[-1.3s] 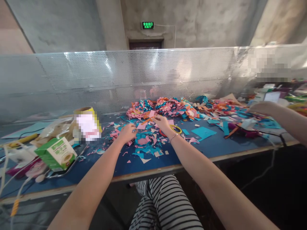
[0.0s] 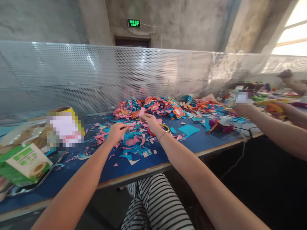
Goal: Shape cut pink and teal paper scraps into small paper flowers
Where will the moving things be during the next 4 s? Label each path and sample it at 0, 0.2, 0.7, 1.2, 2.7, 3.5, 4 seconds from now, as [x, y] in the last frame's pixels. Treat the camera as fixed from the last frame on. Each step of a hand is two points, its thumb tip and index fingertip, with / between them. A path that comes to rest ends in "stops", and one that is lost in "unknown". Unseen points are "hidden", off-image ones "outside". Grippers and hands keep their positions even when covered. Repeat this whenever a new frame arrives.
small pink paper square: [142, 112] hidden hidden hidden [130, 127] stops
left hand: [129, 127]/[129, 129] [127, 127]/[127, 128] [129, 130]/[129, 130] [130, 130]/[130, 131] [111, 132]/[112, 129] [116, 131]/[120, 133] [120, 125]/[123, 126]
right hand: [140, 115]/[140, 118] [147, 120]/[147, 121] [136, 122]/[136, 122] [136, 128]/[133, 124] [142, 127]/[137, 127] [144, 126]/[138, 126] [142, 121]/[136, 121]

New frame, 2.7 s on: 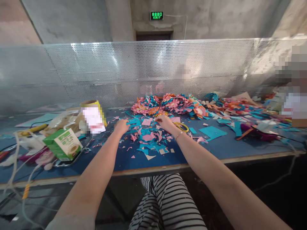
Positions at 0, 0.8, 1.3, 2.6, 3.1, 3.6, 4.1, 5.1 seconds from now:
left hand: [128, 124]/[129, 122] [133, 124]/[136, 126] [138, 118]/[141, 119] [145, 124]/[147, 122] [147, 123]/[144, 117] [148, 123]/[146, 119] [149, 124]/[146, 122] [149, 127]/[147, 126]
right hand: [159, 122]/[154, 122] [161, 121]/[155, 121] [159, 116]/[153, 116] [147, 128]/[145, 119] [148, 122]/[149, 123] [148, 122]/[149, 122] [148, 124]/[147, 121] [148, 125]/[147, 124]

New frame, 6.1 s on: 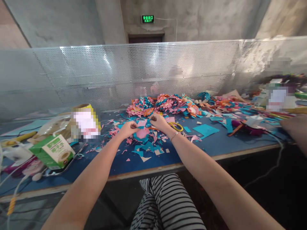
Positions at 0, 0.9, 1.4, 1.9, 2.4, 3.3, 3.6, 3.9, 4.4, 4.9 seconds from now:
pink and teal paper flower: [142, 133] [141, 125] [140, 126] [142, 126] [142, 127] [140, 124] [135, 116] [139, 119] [138, 123] [138, 124]
left hand: [141, 129]/[137, 128] [141, 122]/[136, 121] [139, 122]/[135, 121] [142, 126]/[138, 122] [140, 126]/[136, 126] [134, 124]/[133, 123] [130, 120]/[133, 121] [133, 122]/[136, 123] [134, 124]/[137, 123] [135, 126]/[137, 124]
right hand: [151, 122]/[150, 120] [148, 124]/[145, 121] [145, 124]/[143, 122] [146, 125]/[143, 122] [147, 126]/[144, 122] [145, 125]/[144, 124] [146, 120]/[142, 121] [145, 119]/[141, 118] [142, 123]/[137, 121] [140, 130]/[137, 120]

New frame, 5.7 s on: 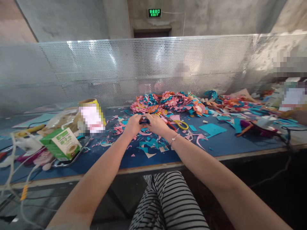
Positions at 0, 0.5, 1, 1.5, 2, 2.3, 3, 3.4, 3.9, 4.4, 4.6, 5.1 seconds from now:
pink and teal paper flower: [144, 121] [145, 120] [146, 118] [146, 114] [146, 115] [147, 115] [145, 115] [145, 114] [144, 115] [143, 116] [141, 114] [143, 121]
left hand: [142, 123]/[143, 121] [144, 123]/[145, 123] [146, 123]/[144, 122] [144, 116]/[139, 117] [144, 118]/[142, 116] [144, 118]/[141, 117] [144, 117]/[141, 117] [144, 117]/[141, 116] [144, 117]/[140, 117] [143, 117]/[139, 117] [141, 117]/[137, 116] [143, 121]/[138, 119]
right hand: [148, 123]/[143, 117] [149, 120]/[145, 117] [148, 121]/[145, 108] [147, 117]/[147, 112] [148, 118]/[150, 117] [149, 118]/[151, 118] [148, 118]/[152, 118] [148, 118]/[150, 118] [148, 118]/[152, 118] [149, 118]/[148, 113] [148, 120]/[144, 110] [172, 120]/[170, 121]

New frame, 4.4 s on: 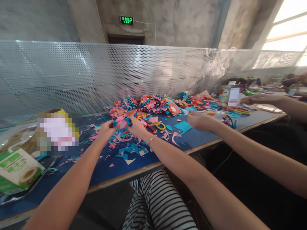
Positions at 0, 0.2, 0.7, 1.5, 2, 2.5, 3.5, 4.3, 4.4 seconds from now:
pink and teal paper flower: [122, 123] [118, 122] [122, 129] [122, 138] stops
left hand: [121, 125]/[117, 126] [119, 125]/[115, 124] [121, 129]/[116, 128] [121, 136]/[118, 133] [172, 132]/[176, 133] stops
right hand: [127, 125]/[127, 121] [125, 128]/[121, 118] [150, 125]/[149, 125] [170, 130]/[169, 126] [174, 119]/[172, 118] [183, 113]/[182, 113] [179, 126]/[178, 125] [180, 123]/[179, 120] [180, 122]/[180, 119]

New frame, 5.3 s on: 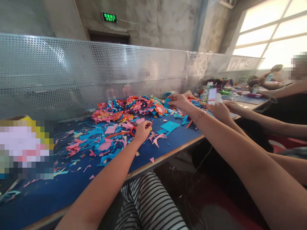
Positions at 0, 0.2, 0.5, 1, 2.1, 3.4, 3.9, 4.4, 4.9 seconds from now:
small teal paper piece: [167, 102] [170, 89] hidden hidden hidden [157, 122] [155, 121] stops
left hand: [149, 127]/[153, 125] [152, 129]/[156, 129] [158, 134]/[161, 135] [160, 137]/[162, 137] [160, 136]/[162, 138] [154, 125]/[155, 123] [154, 125]/[153, 125] [154, 123]/[152, 124] [152, 123]/[151, 123]
right hand: [165, 102]/[168, 99] [169, 88]/[171, 84] [167, 123]/[164, 121] [165, 129]/[161, 131] unknown

